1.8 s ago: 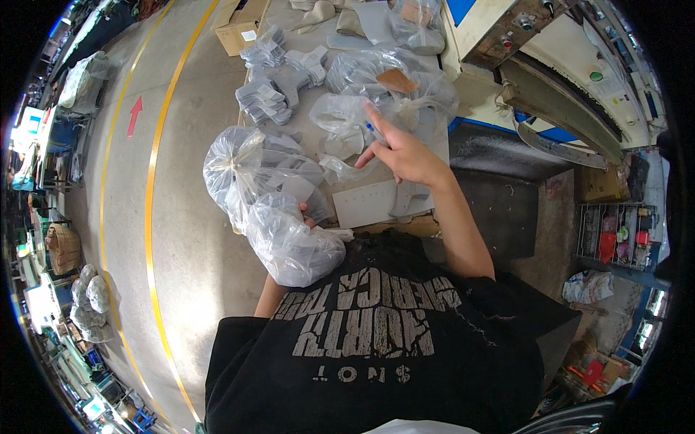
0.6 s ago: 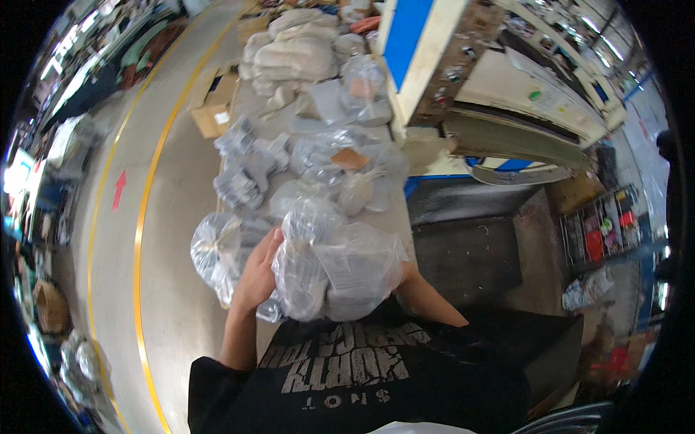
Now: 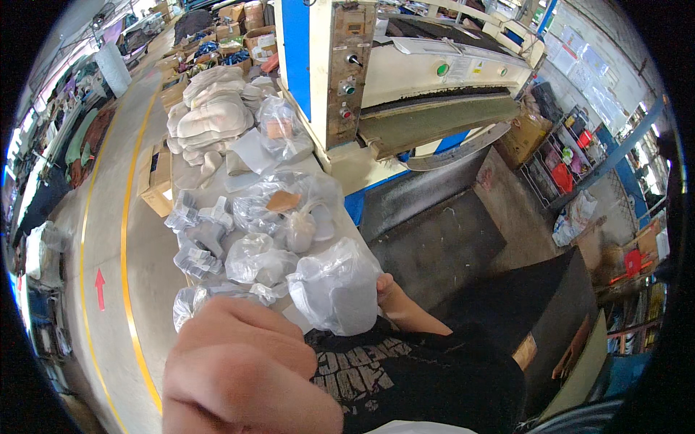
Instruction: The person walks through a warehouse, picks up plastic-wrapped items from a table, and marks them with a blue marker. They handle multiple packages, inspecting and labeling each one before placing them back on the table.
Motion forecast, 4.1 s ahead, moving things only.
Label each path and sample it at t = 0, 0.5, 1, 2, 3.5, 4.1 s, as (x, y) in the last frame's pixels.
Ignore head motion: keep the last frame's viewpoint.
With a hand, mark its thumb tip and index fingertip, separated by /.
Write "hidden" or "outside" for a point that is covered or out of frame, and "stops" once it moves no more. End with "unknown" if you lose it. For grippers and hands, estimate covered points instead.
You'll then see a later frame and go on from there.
small tied plastic bag of gray pieces: (335, 288) (337, 294) (332, 282) (334, 271) stops
left hand: (304, 387)/outside (310, 322)/(322, 347) (311, 324)/(314, 338) (239, 414)/(223, 407) (271, 281)/(258, 272) (276, 279)/(262, 281)
right hand: (344, 280)/(329, 272) (353, 281)/(339, 271) (344, 281)/(341, 276) (346, 268)/(346, 266) (347, 259)/(348, 263) (347, 261)/(345, 263)

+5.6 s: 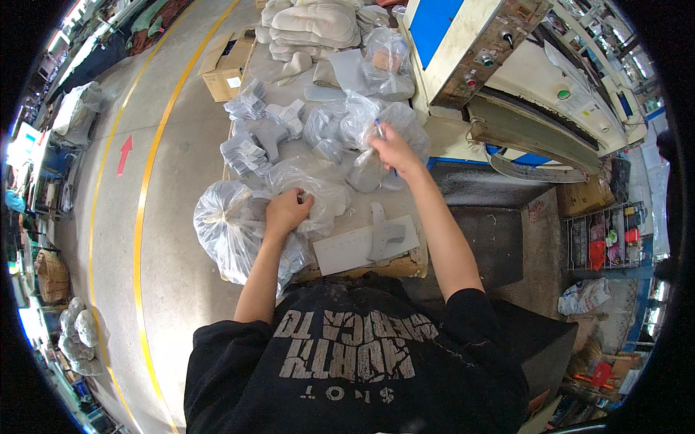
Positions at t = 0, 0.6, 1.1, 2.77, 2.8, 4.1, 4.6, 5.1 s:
blue-capped marker pen: (383, 139) (363, 169) (347, 193) (365, 217) (372, 218) (402, 224) (399, 236) (382, 241)
loose open clear plastic bag: (309, 190) (318, 190) (324, 193) (325, 197) (325, 197) (322, 193) stops
banded stack of gray T-shaped pieces: (382, 232) (382, 232) (382, 232) hidden hidden (344, 238) (344, 250) (333, 252)
left hand: (311, 198)/(300, 195) (311, 200)/(298, 204) (310, 199)/(298, 202) (307, 201)/(299, 201) (306, 201)/(299, 200) (351, 256)/(355, 239) (340, 274)/(360, 255) (328, 274)/(351, 257)
right hand: (370, 135)/(372, 126) (349, 217)/(345, 191) (345, 204)/(345, 183) (354, 227)/(359, 204) (362, 226)/(367, 204) (372, 235)/(378, 202) (367, 254)/(366, 225) (361, 248)/(364, 235)

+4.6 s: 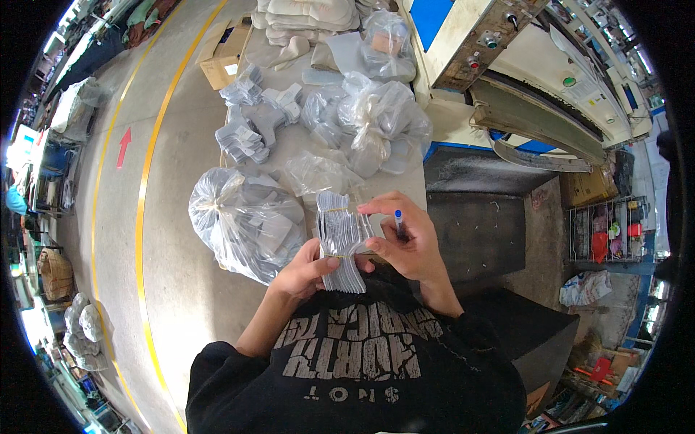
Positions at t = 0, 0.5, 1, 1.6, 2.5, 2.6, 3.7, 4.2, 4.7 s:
blue-capped marker pen: (400, 222) (382, 227) (374, 230) (374, 234) (378, 246) (377, 252) (375, 256) (377, 251) (382, 244)
left hand: (337, 262)/(359, 242) (324, 262)/(350, 244) (325, 264)/(349, 248) (329, 266)/(345, 248) (337, 273)/(348, 254) (336, 273)/(348, 254) (330, 279)/(354, 251) (329, 275)/(353, 248) (334, 274)/(351, 246)
right hand: (366, 241)/(365, 210) (360, 234)/(363, 221) (349, 241)/(353, 225) (345, 252)/(354, 231) (352, 256)/(353, 241) (351, 256)/(351, 242) (358, 252)/(344, 239) (345, 256)/(351, 234) (349, 254)/(355, 227)

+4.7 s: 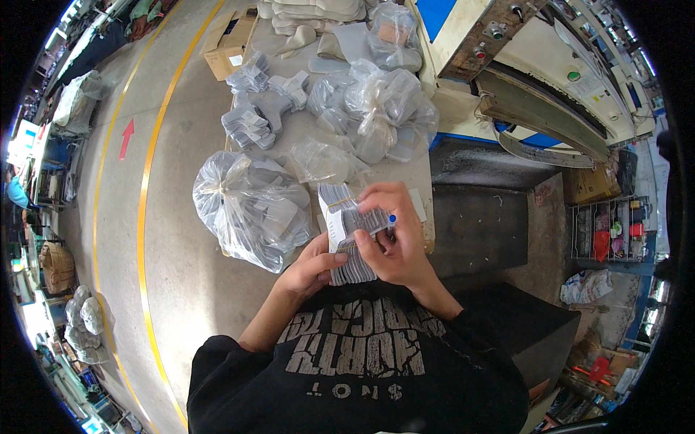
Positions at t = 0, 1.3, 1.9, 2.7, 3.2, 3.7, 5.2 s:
blue-capped marker pen: (391, 225) (397, 212) (384, 214) (393, 205) (423, 200) (371, 198) (380, 201)
loose open clear plastic bag: (326, 164) (326, 164) (326, 164) (326, 164) (326, 164) (332, 163) (346, 193)
banded stack of gray T-shaped pieces: (347, 230) (351, 219) (353, 225) (356, 219) (394, 190) (410, 184) (410, 184)
thick stack of rounded gray pieces: hidden hidden (330, 170) (330, 170) (330, 170) (334, 171) (341, 213)
left hand: (341, 256)/(357, 230) (316, 212)/(333, 206) (327, 213)/(354, 219) (333, 214)/(346, 219) (316, 177)/(316, 150) (331, 189)/(327, 165) (354, 245)/(339, 193)
right hand: (357, 235)/(364, 207) (368, 227)/(370, 178) (374, 238)/(366, 222) (383, 224)/(378, 214) (411, 207)/(412, 205) (368, 202)/(369, 181) (366, 208)/(358, 180)

